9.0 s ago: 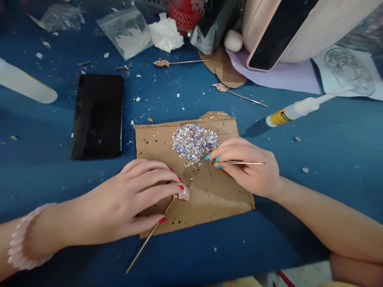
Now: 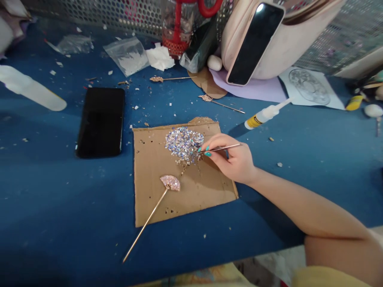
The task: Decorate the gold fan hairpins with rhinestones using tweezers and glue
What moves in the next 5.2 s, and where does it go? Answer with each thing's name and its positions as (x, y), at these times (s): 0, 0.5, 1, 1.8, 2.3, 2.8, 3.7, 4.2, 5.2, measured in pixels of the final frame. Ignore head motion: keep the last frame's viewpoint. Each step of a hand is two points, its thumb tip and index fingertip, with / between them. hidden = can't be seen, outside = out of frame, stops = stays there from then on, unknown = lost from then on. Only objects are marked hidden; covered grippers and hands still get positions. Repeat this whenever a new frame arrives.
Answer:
metal tweezers: (220, 148) (221, 142) (221, 147) (221, 150) (222, 152) (218, 160) (218, 158) (219, 157) (214, 155)
right hand: (207, 151)/(206, 152) (211, 143)/(209, 145) (212, 147)/(211, 150) (211, 150)/(210, 153) (211, 154)/(210, 156) (205, 162)/(206, 164) (204, 159)/(206, 162) (205, 157)/(206, 160) (202, 155)/(202, 160)

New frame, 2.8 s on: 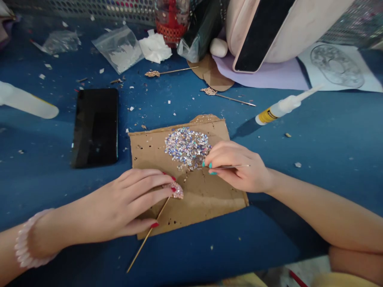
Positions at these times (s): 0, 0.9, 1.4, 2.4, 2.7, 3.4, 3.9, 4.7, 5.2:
metal tweezers: (224, 167) (224, 165) (226, 163) (220, 161) (220, 160) (218, 159) (222, 156) (218, 158) (221, 155)
right hand: (209, 169)/(210, 172) (208, 165)/(210, 169) (209, 163)/(210, 167) (205, 160)/(205, 166) (203, 160)/(204, 165) (202, 158)/(201, 165) (206, 156)/(203, 162) (201, 157)/(199, 161) (206, 155)/(202, 161)

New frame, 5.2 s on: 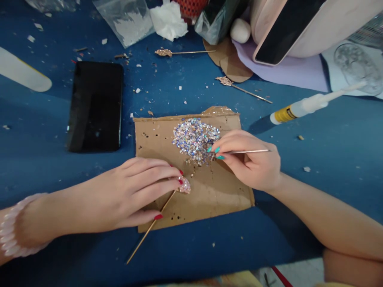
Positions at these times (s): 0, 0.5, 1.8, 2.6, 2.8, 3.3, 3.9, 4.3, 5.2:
left hand: (161, 205)/(182, 185) (161, 204)/(181, 185) (160, 202)/(181, 185) (159, 201)/(182, 192) stops
right hand: (219, 151)/(215, 157) (217, 155)/(215, 161) (217, 156)/(214, 162) (223, 145)/(217, 150) stops

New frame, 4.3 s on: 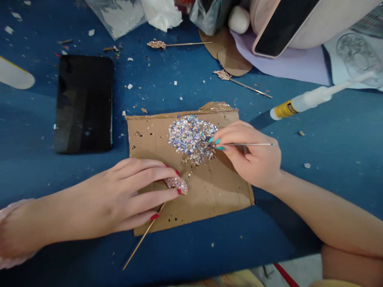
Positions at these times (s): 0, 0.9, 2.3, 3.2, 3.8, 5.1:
metal tweezers: (239, 144) (240, 146) (244, 182) (237, 188) (238, 182) (240, 191)
gold fan hairpin with rhinestones: (160, 210) (160, 210) (161, 209) (160, 208) (154, 218) (155, 211)
left hand: (156, 205)/(178, 192) (156, 206)/(177, 193) (156, 204)/(178, 188) (156, 202)/(179, 184) (154, 212)/(180, 198) (157, 211)/(181, 189)
right hand: (219, 141)/(214, 149) (220, 144)/(215, 150) (219, 175)/(217, 186) (216, 178)/(213, 190) (214, 178)/(213, 184) (221, 186)/(218, 192)

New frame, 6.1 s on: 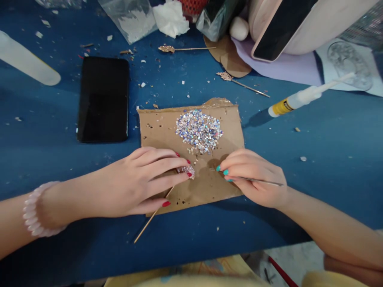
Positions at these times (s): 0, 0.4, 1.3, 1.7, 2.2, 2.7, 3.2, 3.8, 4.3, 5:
metal tweezers: (247, 179) (246, 178) (247, 179) (247, 178) (247, 178) (247, 185) (248, 184) (248, 185) (241, 203) (225, 208)
right hand: (224, 175)/(224, 179) (226, 176)/(224, 180) (225, 175)/(225, 179) (225, 175)/(225, 178) (224, 174)/(225, 179) (226, 181)/(224, 186) (226, 179)/(225, 184) (226, 180)/(225, 185) (218, 193)/(214, 200) (203, 194)/(201, 197)

